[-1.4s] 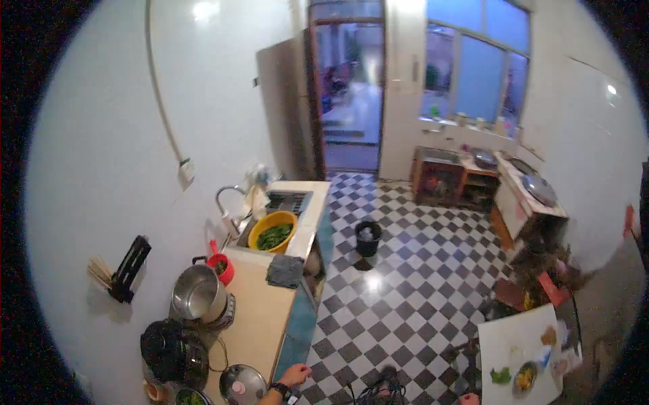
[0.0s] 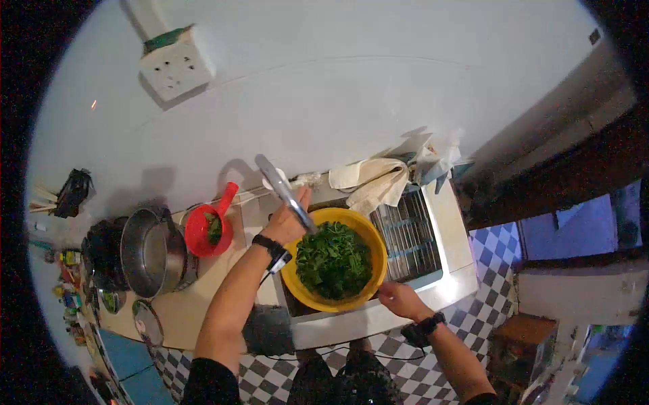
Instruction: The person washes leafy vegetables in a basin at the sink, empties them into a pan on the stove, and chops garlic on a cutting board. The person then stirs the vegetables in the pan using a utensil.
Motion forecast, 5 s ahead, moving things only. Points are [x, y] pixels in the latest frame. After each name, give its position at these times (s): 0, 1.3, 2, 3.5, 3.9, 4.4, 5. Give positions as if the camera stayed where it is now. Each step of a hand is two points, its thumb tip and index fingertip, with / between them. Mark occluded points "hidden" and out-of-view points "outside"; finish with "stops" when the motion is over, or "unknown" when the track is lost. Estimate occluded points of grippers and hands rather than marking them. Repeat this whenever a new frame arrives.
left hand: [311, 217]/[307, 192] [322, 266]/[312, 238] [325, 277]/[321, 238] [329, 275]/[316, 238] [324, 262]/[318, 250] [342, 250]/[334, 245] [337, 289]/[334, 265]
right hand: [380, 299]/[382, 294] [347, 266]/[341, 231] [349, 271]/[338, 232] [346, 270]/[345, 231] [339, 264]/[337, 244] [345, 249]/[344, 246] [344, 274]/[335, 248]

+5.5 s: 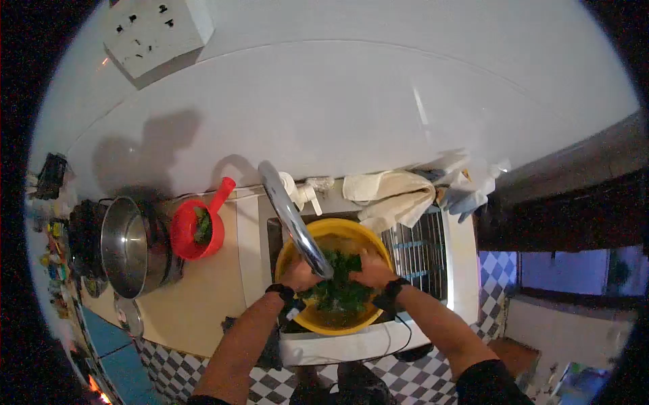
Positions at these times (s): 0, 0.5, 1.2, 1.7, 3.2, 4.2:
yellow plastic basin: [334, 276] [334, 276] [334, 276] [335, 276] [423, 299] [406, 311]
bunch of leafy greens: [338, 282] [333, 262] [337, 277] [349, 276] [456, 294] [425, 330]
left hand: [329, 283]/[324, 264] [325, 274]/[324, 255] [317, 311]/[318, 289] [350, 275]/[326, 246] [470, 322]/[465, 288] [432, 340]/[420, 297]
right hand: [347, 281]/[351, 253] [343, 275]/[334, 256] [322, 218]/[318, 215] [378, 283]/[388, 261] [456, 340]/[467, 328] [451, 367]/[451, 354]

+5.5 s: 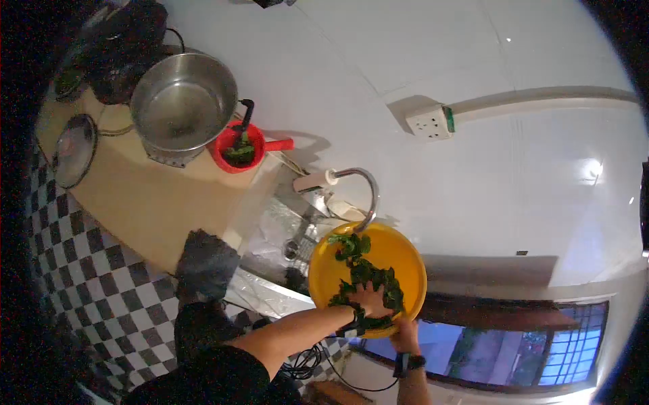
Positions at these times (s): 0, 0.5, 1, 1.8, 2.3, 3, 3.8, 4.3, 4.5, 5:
yellow plastic basin: [367, 280] [341, 293] [376, 296] [379, 291] [383, 292] [383, 300] [368, 319] [324, 316] [200, 320] hidden
bunch of leafy greens: [369, 287] [344, 309] [389, 305] [399, 295] [404, 297] [404, 301] [369, 303] [332, 324] [237, 304] hidden
left hand: [394, 310]/[384, 282] [360, 300]/[347, 268] [403, 319]/[387, 290] [417, 313]/[398, 281] [422, 315]/[404, 283] [418, 319]/[402, 289] [387, 324]/[375, 294] [341, 349]/[337, 312] [254, 336]/[246, 294] unknown
right hand: [396, 319]/[396, 312] [367, 334]/[367, 327] [408, 320]/[412, 311] [414, 317]/[425, 296] [420, 319]/[427, 301] [415, 322]/[423, 306] [392, 340]/[406, 324] [364, 353]/[366, 346] [261, 387]/[259, 354] unknown

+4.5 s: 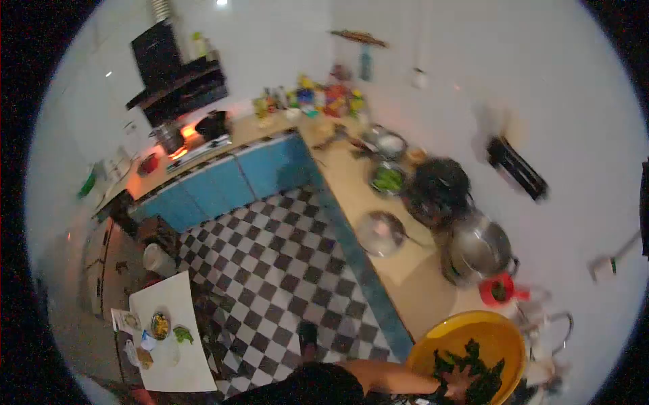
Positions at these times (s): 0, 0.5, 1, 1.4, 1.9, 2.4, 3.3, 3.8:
yellow plastic basin: [467, 361] [285, 205] [241, 151] [255, 128] [287, 123] [272, 124] [273, 121] [257, 113]
bunch of leafy greens: [469, 376] [294, 217] [243, 154] [262, 141] [297, 140] [281, 141] [277, 133] [265, 119]
left hand: [466, 399]/[477, 373] [293, 230]/[298, 202] [240, 153]/[244, 149] [211, 152]/[211, 157] [214, 150]/[214, 153] [213, 150]/[216, 153] [218, 134]/[219, 133] [263, 128]/[267, 117]
right hand: outside/[476, 399] [309, 234]/[316, 225] [257, 161]/[260, 157] [256, 132]/[263, 129] [273, 136]/[277, 136] [262, 127]/[268, 129] [272, 132]/[278, 131] [263, 125]/[268, 124]

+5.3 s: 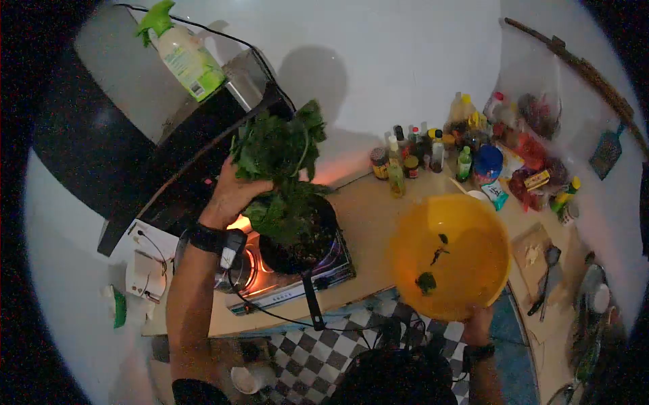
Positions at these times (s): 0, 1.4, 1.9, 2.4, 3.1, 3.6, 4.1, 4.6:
yellow plastic basin: [450, 257] [485, 294] [469, 281] [499, 288] outside hidden hidden hidden
bunch of leafy greens: [281, 167] [300, 235] stops
left hand: [274, 189]/[269, 150] [464, 320]/[471, 301] [458, 326]/[457, 324] [302, 219]/[302, 210] outside unknown
right hand: [468, 305]/[477, 292] [515, 343]/[517, 328] [500, 330]/[504, 315] [505, 341]/[513, 332] outside unknown

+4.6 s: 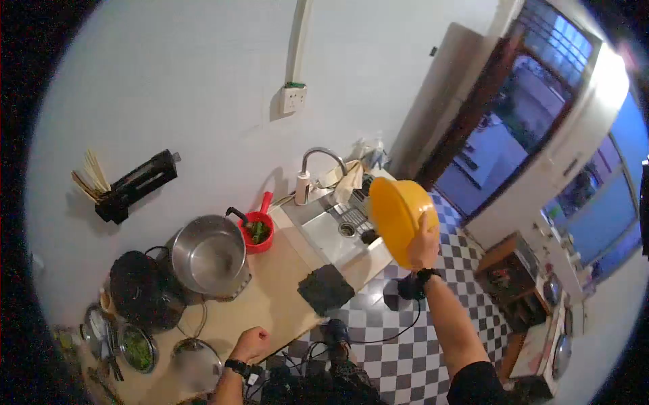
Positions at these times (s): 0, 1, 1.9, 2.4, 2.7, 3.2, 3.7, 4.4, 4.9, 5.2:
left hand: [269, 338]/[266, 339] [290, 374]/[285, 379] [284, 350]/[281, 356] [286, 364]/[283, 368] outside outside unknown
right hand: [421, 236]/[429, 213] [399, 251]/[397, 252] [318, 254]/[317, 255] [359, 228]/[356, 225] [357, 234]/[356, 234] outside unknown

